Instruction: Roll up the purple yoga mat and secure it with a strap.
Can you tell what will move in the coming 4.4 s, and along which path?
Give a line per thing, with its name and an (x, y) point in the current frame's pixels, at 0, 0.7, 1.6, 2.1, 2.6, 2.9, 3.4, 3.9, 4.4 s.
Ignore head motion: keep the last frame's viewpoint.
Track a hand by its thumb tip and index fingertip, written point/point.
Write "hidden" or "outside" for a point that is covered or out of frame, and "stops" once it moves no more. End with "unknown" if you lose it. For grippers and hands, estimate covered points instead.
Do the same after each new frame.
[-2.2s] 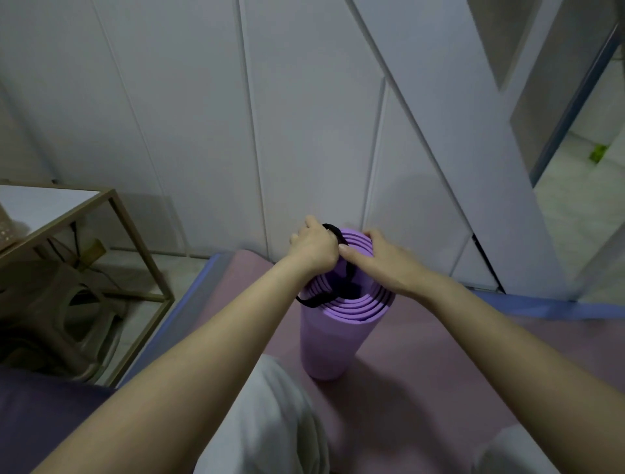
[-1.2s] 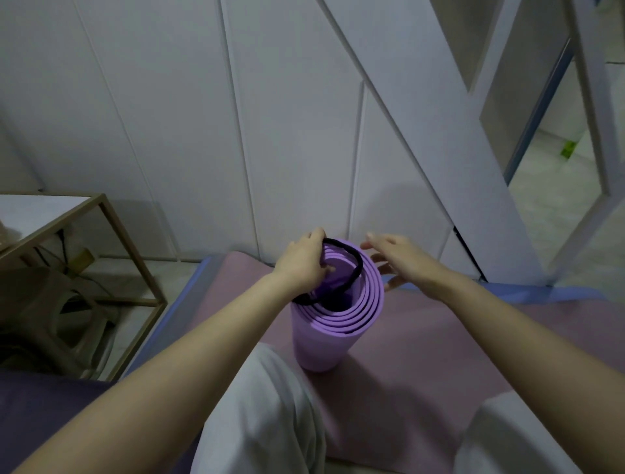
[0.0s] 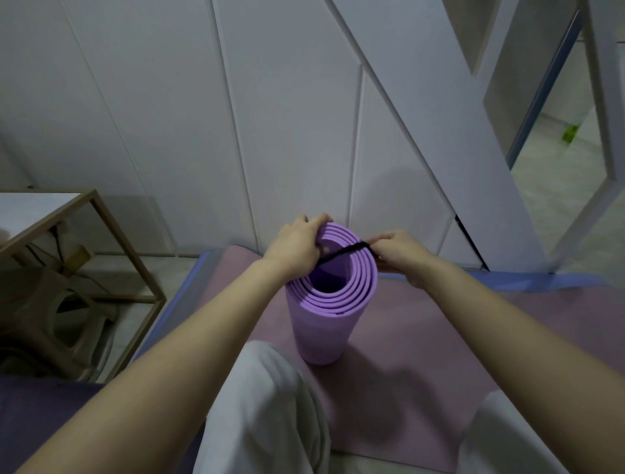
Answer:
purple yoga mat: (327, 305) (333, 312) (331, 300) (324, 294) (332, 289) (329, 279) (324, 274) stops
black elastic strap: (347, 250) (354, 270) (348, 257) (326, 282) (339, 266) (338, 247) (327, 243) (325, 245) (325, 252)
left hand: (327, 244)/(329, 220) (336, 253)/(342, 227) (335, 237)/(339, 214) (328, 229)/(329, 207) (328, 226)/(316, 206) (320, 224)/(310, 229) (295, 236)/(313, 227) (294, 239)/(294, 233) (292, 255)/(287, 248)
right hand: (356, 248)/(358, 250) (383, 245)/(374, 245) (380, 258)/(378, 261) (341, 303)/(340, 295) (355, 291)/(362, 290) (342, 279)/(356, 270) (339, 274)/(350, 263) (348, 279)/(355, 266) (344, 274)/(360, 278)

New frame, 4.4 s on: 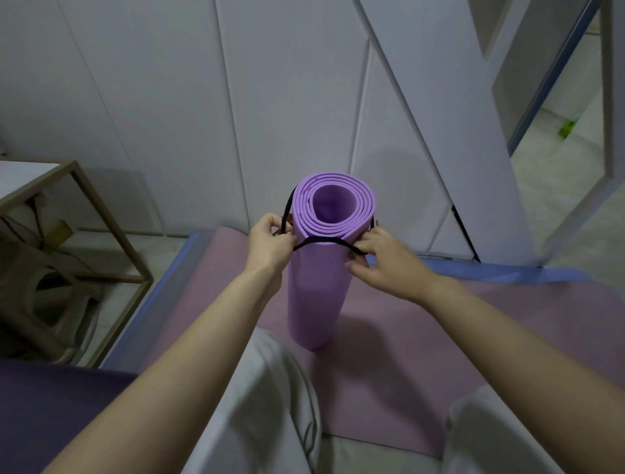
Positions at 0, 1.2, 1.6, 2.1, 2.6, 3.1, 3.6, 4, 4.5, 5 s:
purple yoga mat: (322, 264) (330, 261) (324, 254) (316, 253) (321, 259) (317, 283) (316, 269) (314, 269) (304, 274) (311, 256)
black elastic strap: (326, 239) (329, 272) (330, 259) (317, 266) (322, 278) (316, 310) (316, 287) (315, 288) (301, 296) (313, 271)
left hand: (291, 241)/(287, 233) (291, 259)/(300, 228) (295, 249)/(294, 224) (270, 255)/(279, 241) (283, 261)/(286, 239) (278, 242)/(285, 244) (268, 239)/(280, 236) (276, 231)/(286, 223) (275, 241)/(278, 235) (267, 235)/(275, 232)
right hand: (346, 264)/(362, 268) (360, 267)/(355, 271) (368, 238)/(356, 231) (356, 242)/(350, 246) (361, 254)/(362, 246) (344, 235)/(334, 237) (360, 227)/(352, 235) (359, 240)/(349, 236) (341, 250)/(335, 253) (347, 240)/(339, 246)

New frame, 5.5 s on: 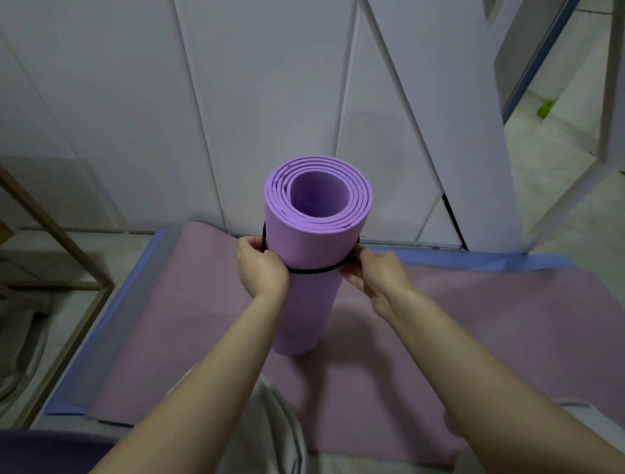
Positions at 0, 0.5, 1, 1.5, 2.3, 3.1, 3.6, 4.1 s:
purple yoga mat: (311, 256) (312, 251) (309, 246) (332, 257) (317, 266) (319, 253) (305, 253) (303, 254)
black elastic strap: (312, 271) (321, 273) (310, 292) (325, 315) (320, 328) (321, 322) (306, 324) (304, 331)
left hand: (258, 259)/(263, 244) (266, 249)/(273, 231) (256, 272)/(264, 255) (274, 266)/(286, 259) (267, 255)/(273, 252) (276, 271)/(289, 271) (255, 259)/(268, 261) (254, 285)/(259, 296)
right hand: (351, 252)/(338, 255) (351, 236)/(360, 239) (340, 245)/(338, 247) (355, 270)/(352, 266) (343, 261)/(337, 266) (351, 271)/(345, 265) (333, 272)/(330, 258) (332, 285)/(325, 278)

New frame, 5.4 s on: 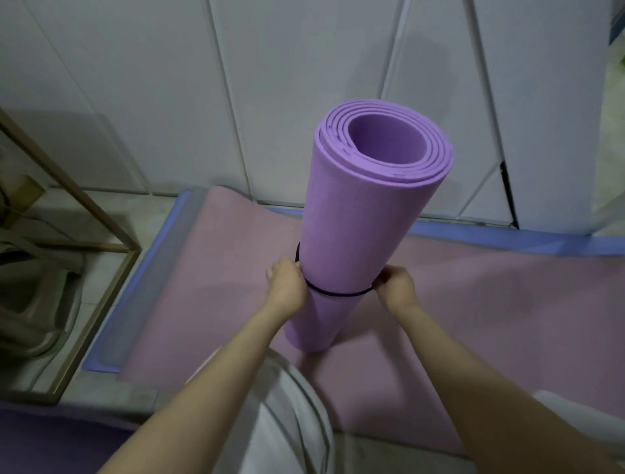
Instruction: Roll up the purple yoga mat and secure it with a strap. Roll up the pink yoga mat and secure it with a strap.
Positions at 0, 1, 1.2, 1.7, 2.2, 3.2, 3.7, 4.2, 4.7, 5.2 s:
purple yoga mat: (355, 227) (351, 354) (356, 403) (332, 239) (284, 19) outside outside outside outside (140, 218)
black elastic strap: (337, 294) (67, 140) stops
left hand: (291, 269)/(298, 281) (314, 145)/(311, 133) (329, 149)/(315, 139) (285, 120)/(299, 122) (266, 50)/(277, 71) outside outside outside outside (121, 222)/(121, 208)
right hand: (382, 284)/(369, 277) (390, 234)/(375, 167) (366, 238)/(359, 179) (342, 216)/(343, 163) (313, 113)/(317, 72) outside outside outside outside (184, 168)/(163, 161)

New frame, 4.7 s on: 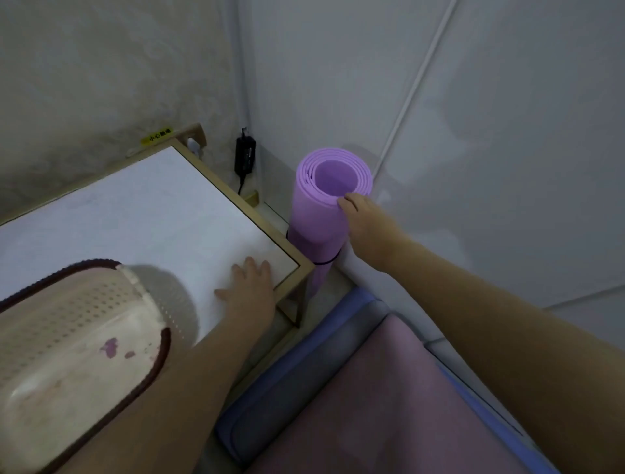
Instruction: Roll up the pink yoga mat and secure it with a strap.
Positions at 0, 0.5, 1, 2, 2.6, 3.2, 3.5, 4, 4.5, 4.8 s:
purple yoga mat: (320, 220) outside stops
pink yoga mat: (386, 415) (386, 415) outside outside outside outside outside outside outside outside
left hand: (265, 298)/(264, 260) (334, 401)/(337, 372) (322, 445)/(308, 411) outside outside outside outside outside outside outside
right hand: (355, 222)/(344, 196) (418, 377)/(398, 344) (379, 431)/(364, 402) outside outside outside outside outside outside outside

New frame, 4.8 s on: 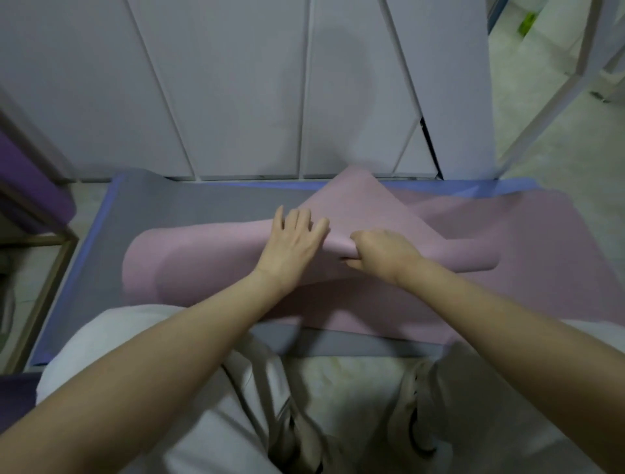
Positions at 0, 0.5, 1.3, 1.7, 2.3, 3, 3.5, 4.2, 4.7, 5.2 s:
pink yoga mat: (337, 249) (338, 249) (337, 230) (329, 243) (316, 249) (322, 246) (316, 242) (320, 245) (324, 239) (329, 266)
left hand: (307, 238)/(314, 227) (324, 259)/(319, 249) (277, 247)/(294, 225) (291, 254)/(292, 247) (306, 259)/(302, 235) (286, 252)/(296, 232) (292, 253)/(294, 235) (280, 261)/(293, 240) (304, 250)/(293, 235) (298, 304)/(296, 276)
right hand: (341, 256)/(352, 242) (366, 259)/(369, 234) (376, 247)/(381, 218) (362, 247)/(363, 227) (329, 245)/(330, 235) (359, 269)/(354, 243) (327, 243)/(332, 229) (328, 252)/(336, 234) (343, 245)/(351, 222) (334, 267)/(342, 245)

